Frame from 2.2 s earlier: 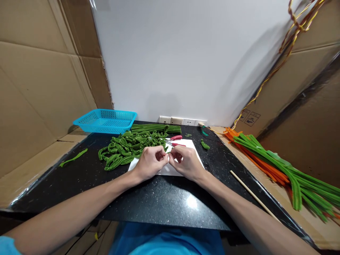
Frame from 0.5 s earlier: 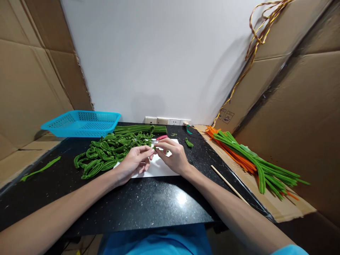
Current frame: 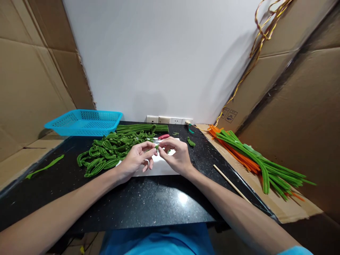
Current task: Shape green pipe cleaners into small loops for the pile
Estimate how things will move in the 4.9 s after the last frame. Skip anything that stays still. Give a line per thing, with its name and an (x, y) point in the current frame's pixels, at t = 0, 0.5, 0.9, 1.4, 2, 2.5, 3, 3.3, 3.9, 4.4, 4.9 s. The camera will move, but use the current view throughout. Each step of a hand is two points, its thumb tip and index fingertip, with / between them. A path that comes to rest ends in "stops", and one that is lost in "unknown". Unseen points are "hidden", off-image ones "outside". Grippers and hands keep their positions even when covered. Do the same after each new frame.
small green pipe cleaner loop: (157, 147) (156, 146) (156, 148) (160, 151) (160, 150) (160, 149) (160, 149) (160, 149) (158, 150) (156, 151) (165, 150)
left hand: (159, 150)/(157, 151) (160, 149)/(154, 149) (156, 145)/(156, 150) (158, 150)/(154, 155) (158, 148)/(155, 153) (157, 150)/(154, 152) (158, 150)/(154, 155) (157, 148)/(157, 156) (156, 154)/(154, 160) (157, 155)/(152, 160) (143, 140)/(142, 144)
right hand: (159, 148)/(159, 148) (156, 147)/(157, 149) (159, 147)/(158, 149) (158, 152)/(157, 153) (159, 151)/(157, 152) (159, 149)/(158, 152) (160, 150)/(158, 153) (161, 149)/(159, 150) (160, 151)/(162, 154) (159, 154)/(156, 154) (175, 140)/(171, 138)

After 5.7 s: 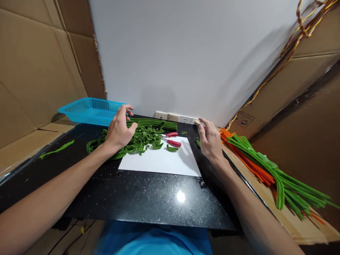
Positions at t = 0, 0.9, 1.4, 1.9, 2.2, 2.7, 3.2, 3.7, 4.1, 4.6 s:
long green pipe cleaner: hidden hidden hidden hidden (144, 122) (162, 123) (178, 136) (176, 134) (177, 147) (174, 155)
left hand: (134, 123)/(134, 110) (130, 125)/(131, 126) (131, 128)/(133, 125) (133, 128)/(137, 125) (133, 122)/(134, 124) (145, 123)/(147, 123) (167, 152)/(164, 153) (170, 157)/(168, 158) (176, 164)/(178, 165) (177, 165)/(171, 165)
right hand: (200, 125)/(197, 118) (190, 130)/(188, 142) (182, 139)/(182, 146) (178, 142)/(178, 148) (177, 143)/(177, 150) (176, 140)/(171, 130) (179, 138)/(173, 128) (177, 138)/(166, 132) (179, 134)/(166, 132) (175, 136)/(171, 145)

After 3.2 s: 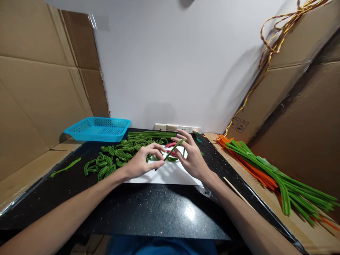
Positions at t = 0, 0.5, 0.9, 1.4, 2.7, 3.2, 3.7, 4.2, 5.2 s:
long green pipe cleaner: (174, 147) (172, 146) (174, 158) (172, 166) (175, 170) (177, 172) (178, 170) (178, 173) (178, 164)
left hand: (165, 163)/(162, 164) (167, 168)/(166, 169) (174, 174)/(176, 176) (175, 175)/(170, 176) (182, 181)/(181, 184) (186, 186)/(183, 186) (189, 183)/(182, 189) (187, 192)/(182, 194) (185, 190)/(181, 194)
right hand: (175, 149)/(169, 140) (172, 150)/(163, 145) (174, 146)/(163, 145) (171, 147)/(169, 156) (172, 149)/(168, 151) (171, 150)/(169, 147) (173, 148)/(171, 145) (172, 150)/(170, 152) (167, 155)/(171, 158)

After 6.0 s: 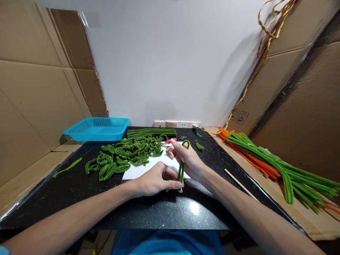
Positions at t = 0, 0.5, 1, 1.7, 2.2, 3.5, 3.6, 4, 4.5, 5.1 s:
long green pipe cleaner: (183, 161) (185, 166) (176, 150) (180, 150) (180, 164) (173, 152) (173, 152) (171, 153) (170, 154) (169, 158)
left hand: (186, 187)/(182, 193) (185, 194)/(180, 197) (183, 175)/(179, 178) (184, 180)/(181, 183) (180, 179)/(173, 186) (178, 164)/(179, 172) (178, 164)/(179, 172) (176, 162)/(177, 172) (174, 158)/(175, 168) (177, 161)/(177, 172)
right hand: (170, 139)/(174, 155) (190, 124)/(194, 150) (180, 145)/(163, 158) (167, 144)/(174, 164) (178, 134)/(189, 154) (169, 144)/(169, 152) (169, 144)/(169, 152) (167, 147)/(168, 154) (165, 150)/(168, 158) (164, 154)/(168, 163)

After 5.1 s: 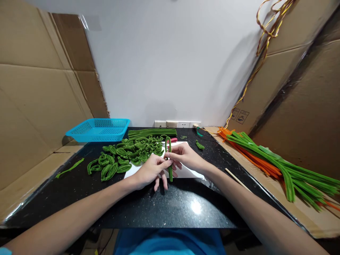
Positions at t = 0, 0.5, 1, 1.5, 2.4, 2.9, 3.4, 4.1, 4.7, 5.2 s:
long green pipe cleaner: (169, 157) (169, 158) (170, 162) (170, 165) (173, 173) (167, 150) (167, 153) (167, 154) (167, 149) (166, 147)
left hand: (177, 161)/(177, 171) (178, 162)/(176, 168) (179, 166)/(175, 167) (178, 169)/(176, 169) (170, 151)/(166, 159) (165, 148)/(162, 152) (164, 154)/(162, 155) (169, 150)/(165, 160) (165, 145)/(164, 156) (163, 143)/(159, 154)
right hand: (164, 154)/(169, 163) (164, 154)/(168, 161) (170, 146)/(167, 143) (173, 146)/(170, 147) (165, 149)/(166, 154) (163, 154)/(164, 149) (171, 153)/(167, 153) (171, 154)/(165, 155) (169, 151)/(169, 149) (168, 149)/(171, 144)

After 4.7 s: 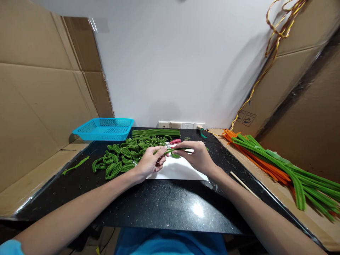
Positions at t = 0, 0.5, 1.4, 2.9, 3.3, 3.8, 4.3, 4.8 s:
left hand: (169, 146)/(167, 157) (167, 144)/(163, 154) (168, 145)/(164, 156) (169, 147)/(164, 155) (170, 149)/(165, 156) (168, 149)/(165, 156) (166, 151)/(163, 156) (164, 151)/(161, 155)
right hand: (173, 152)/(173, 150) (172, 150)/(175, 145) (170, 153)/(170, 155) (174, 151)/(170, 148) (175, 150)/(171, 151) (172, 153)/(169, 153) (172, 157)/(167, 155) (172, 156)/(165, 156)

